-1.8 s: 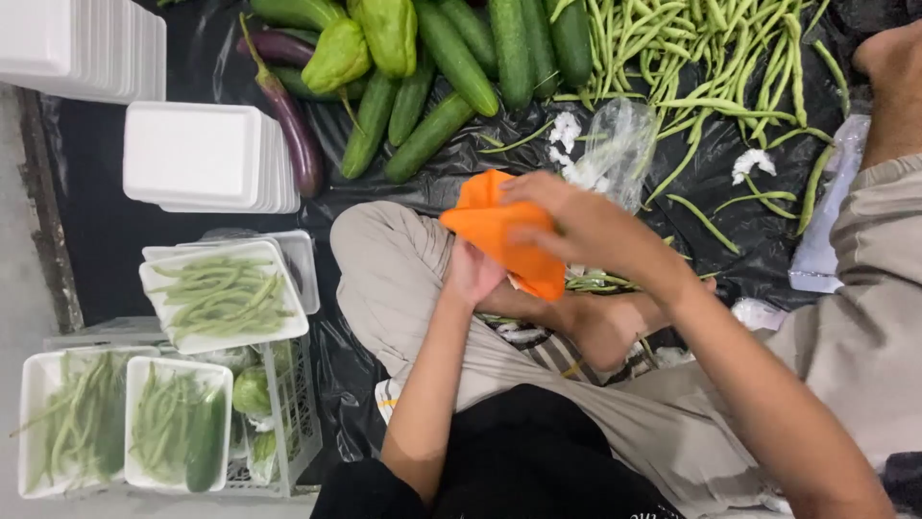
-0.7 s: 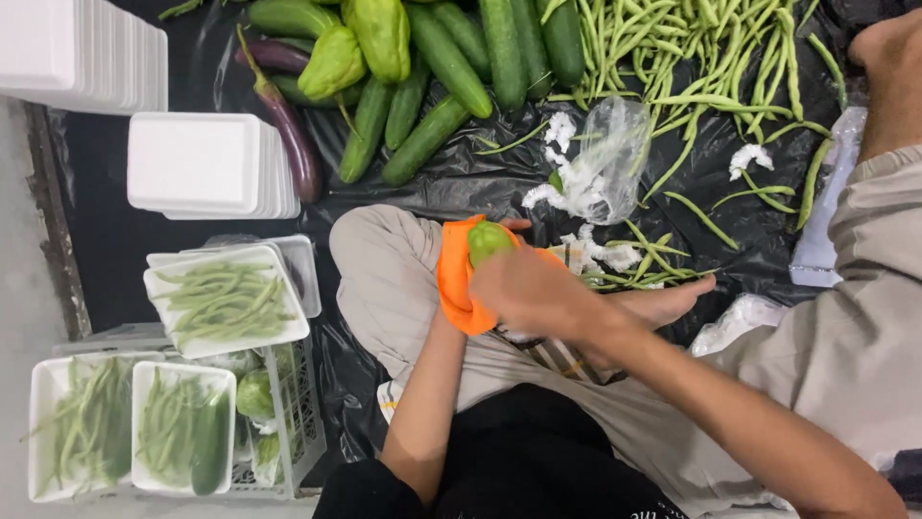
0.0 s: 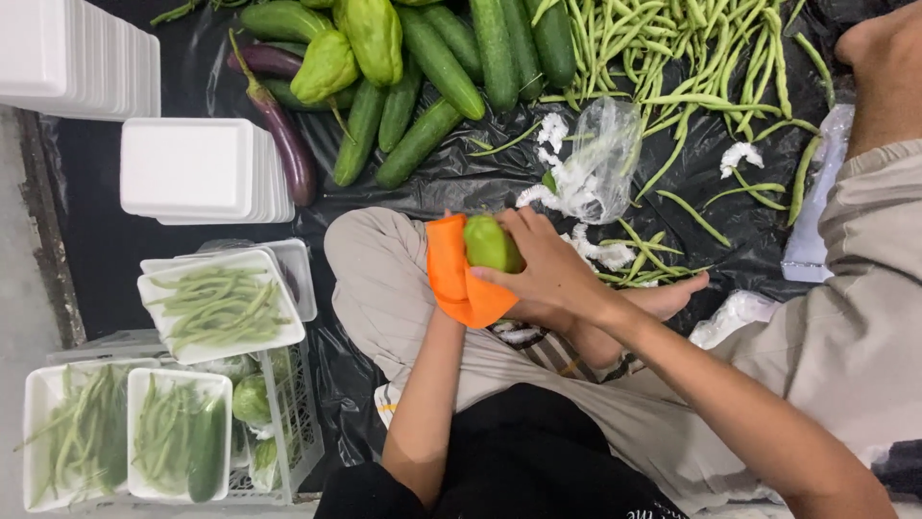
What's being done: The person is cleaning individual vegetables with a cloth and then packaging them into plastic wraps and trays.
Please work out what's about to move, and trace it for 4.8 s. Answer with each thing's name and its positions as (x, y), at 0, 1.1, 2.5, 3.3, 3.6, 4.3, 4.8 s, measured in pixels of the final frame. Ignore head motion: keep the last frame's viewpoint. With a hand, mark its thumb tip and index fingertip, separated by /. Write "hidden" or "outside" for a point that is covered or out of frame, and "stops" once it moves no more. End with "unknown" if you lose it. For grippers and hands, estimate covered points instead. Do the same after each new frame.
orange cloth: (461, 274) (438, 235) (472, 225) (468, 223) (460, 222) (473, 230) (467, 238)
light green chayote: (491, 245) (490, 253) (467, 222) (461, 211) (451, 202) (475, 216) (482, 222)
left hand: (484, 219)/(523, 220) (493, 201)/(517, 192) (456, 204)/(462, 176) (423, 184)/(463, 189) (426, 202)/(443, 183) (453, 194)/(481, 185) (457, 203)/(481, 188)
right hand: (470, 269)/(492, 222) (481, 245)/(495, 223) (513, 212)/(518, 196) (470, 247)/(458, 244) (502, 220)/(516, 204) (495, 238)/(493, 211) (479, 275)/(468, 213)

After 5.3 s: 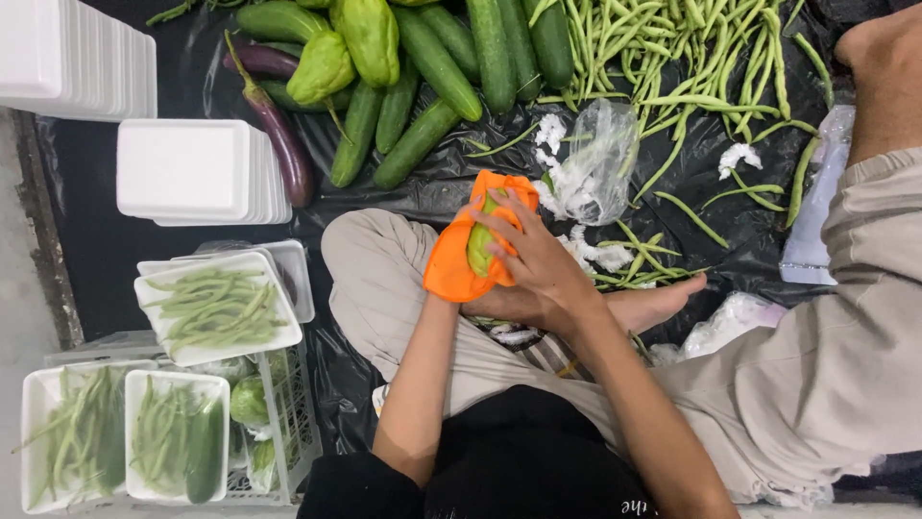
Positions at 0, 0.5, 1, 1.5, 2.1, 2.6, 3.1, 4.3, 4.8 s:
orange cloth: (467, 242) (471, 242) (475, 237) (488, 218) (470, 223) (504, 221) (496, 231) (466, 228) (483, 247)
light green chayote: (487, 231) (493, 227) (490, 231) (487, 221) (550, 201) (485, 199) (515, 209) (507, 240) (505, 235)
left hand: (479, 190)/(500, 199) (472, 196)/(496, 202) (446, 227)/(471, 229) (434, 230)/(462, 231) (468, 198)/(502, 196) (461, 197)/(486, 185) (467, 209)/(478, 204) (511, 212)/(504, 172) (484, 208)/(498, 187)
right hand: (487, 248)/(473, 217) (472, 259)/(468, 219) (522, 205)/(502, 194) (475, 257)/(490, 193) (597, 203)/(556, 183) (479, 255)/(485, 229) (488, 234)/(530, 197) (518, 233)/(520, 214) (489, 240)/(505, 209)

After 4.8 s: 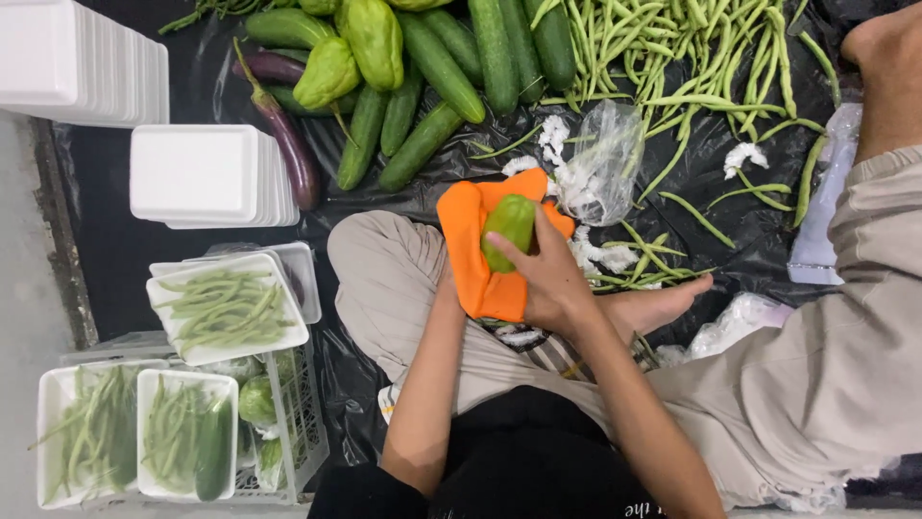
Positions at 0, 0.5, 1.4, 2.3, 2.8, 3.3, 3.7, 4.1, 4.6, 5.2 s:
orange cloth: (487, 245) (491, 250) (480, 257) (494, 245) (496, 245) (504, 245) (485, 248) (498, 219) (587, 196) (559, 195)
light green chayote: (509, 232) (483, 233) (490, 245) (494, 220) (499, 244) (506, 248) (492, 232) (533, 215) hidden hidden
left hand: (488, 206)/(502, 185) (469, 235)/(482, 212) (452, 262)/(462, 234) (453, 279)/(462, 248) (453, 287)/(463, 255) (448, 294)/(460, 262) (495, 251)/(510, 216) (502, 241)/(521, 205) (563, 244)/(577, 227) (567, 229)/(562, 178)
right hand: (491, 236)/(508, 206) (546, 187)/(546, 180) (493, 236)/(504, 217) (512, 222)/(510, 222) (493, 224)/(527, 165) (552, 196)/(539, 169) (496, 227)/(515, 199) (573, 194)/(532, 192) (599, 191)/(557, 190) (623, 233)/(589, 228)

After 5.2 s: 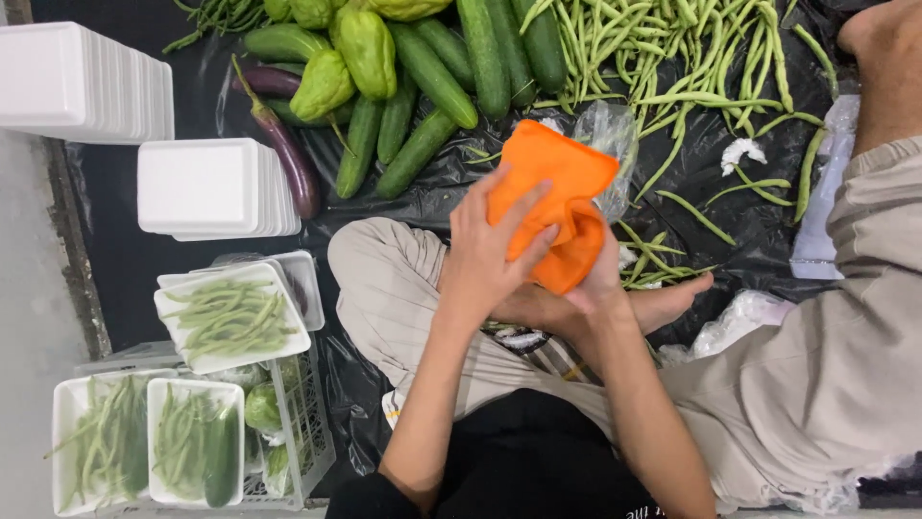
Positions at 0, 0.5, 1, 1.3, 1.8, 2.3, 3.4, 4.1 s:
orange cloth: (555, 199) (568, 223) (567, 207) (554, 227) (570, 217) (539, 237) (561, 234) (575, 236)
light green chayote: hidden (564, 265) (562, 222) (555, 212) (559, 217) (549, 209) hidden (574, 209)
left hand: (558, 234)/(551, 184) (532, 230)/(559, 211) (483, 218)/(491, 221) (472, 209)/(464, 207) (504, 229)/(508, 202) (475, 248)/(470, 256) (568, 258)/(571, 251) (545, 265)/(544, 258)
right hand: (625, 234)/(591, 230) (638, 240)/(606, 235) (646, 249)/(615, 241) (647, 253)/(618, 244) (641, 256)/(613, 245) (633, 263)/(608, 249) (637, 272)/(614, 255) (589, 225)/(569, 206)

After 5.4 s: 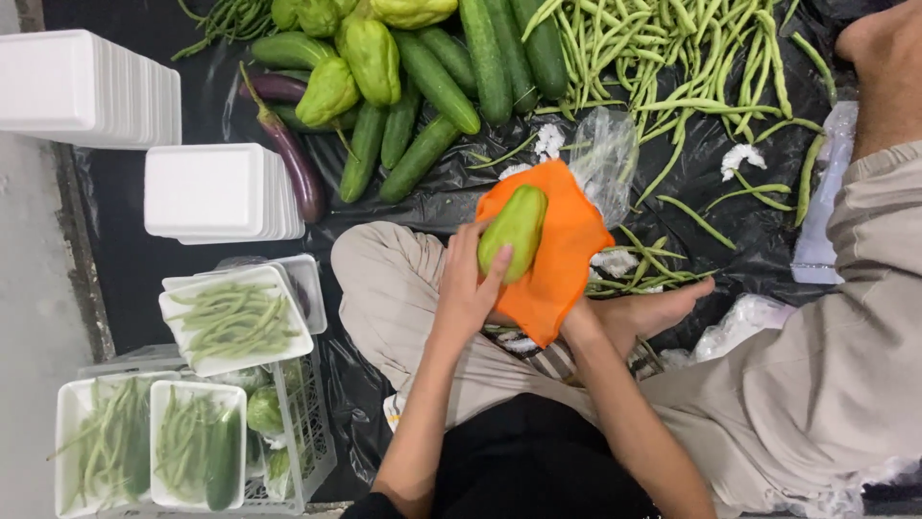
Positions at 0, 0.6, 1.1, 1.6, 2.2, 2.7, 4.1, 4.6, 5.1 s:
orange cloth: (555, 248) (519, 237) (512, 284) stops
light green chayote: (511, 234) (440, 224) (451, 211) (455, 215) (480, 215) (479, 213) (556, 265) (570, 327) (553, 297)
clear plastic wrap: (605, 159) (605, 159) (605, 159) (583, 168) (490, 212) (519, 275) (790, 279) (698, 301) (590, 270)
left hand: (510, 247)/(499, 223) (412, 211)/(443, 205) (414, 198)/(464, 194) (420, 200)/(467, 200) (445, 203)/(489, 203) (450, 219)/(490, 205) (544, 305)/(542, 221) (525, 353)/(581, 254) (506, 280)/(567, 259)
right hand: (572, 276)/(550, 263) (511, 266)/(493, 253) (540, 256)/(510, 241) (569, 228)/(589, 204) (573, 244)/(575, 234) (591, 270)/(537, 259) (629, 237)/(616, 208) (578, 225)/(574, 222) (556, 239)/(547, 234)

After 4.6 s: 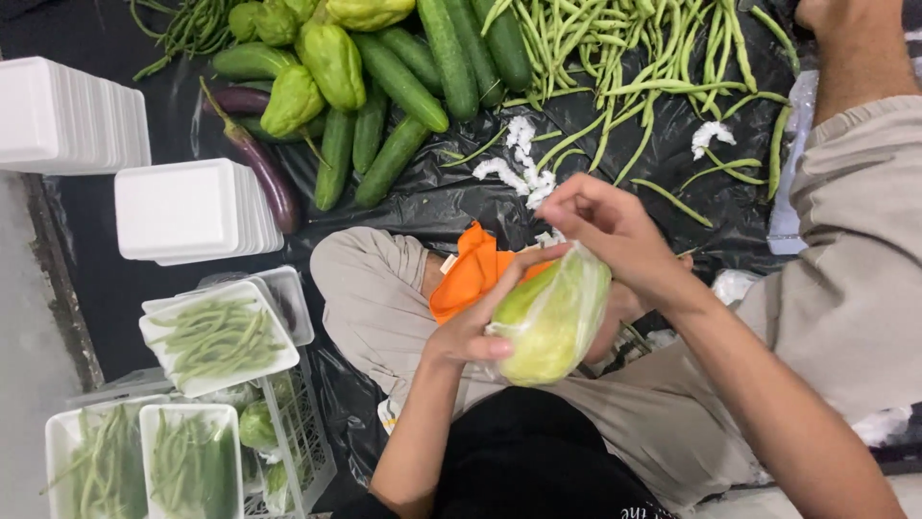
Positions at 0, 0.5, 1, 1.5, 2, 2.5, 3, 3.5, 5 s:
light green chayote: (545, 320) (528, 291) (529, 238) (543, 243) (586, 202) (563, 199) (548, 205) (588, 192) (608, 177)
clear plastic wrap: (559, 310) (529, 290) (507, 228) (502, 222) (555, 191) (555, 193) (539, 195) (564, 186) (586, 188)
left hand: (501, 349)/(552, 246) (479, 277)/(540, 252) (515, 243)/(468, 198) (481, 215)/(437, 185) (476, 210)/(488, 203) (510, 228)/(520, 213) (477, 194)/(491, 204) (481, 192)/(508, 193) (556, 274)/(558, 282)
right hand: (545, 217)/(542, 215) (527, 233)/(518, 228) (532, 262)/(532, 192) (569, 240)/(538, 200) (649, 175)/(569, 175) (638, 183)/(562, 182) (545, 218)/(557, 173) (646, 157)/(575, 178) (679, 148)/(615, 160)

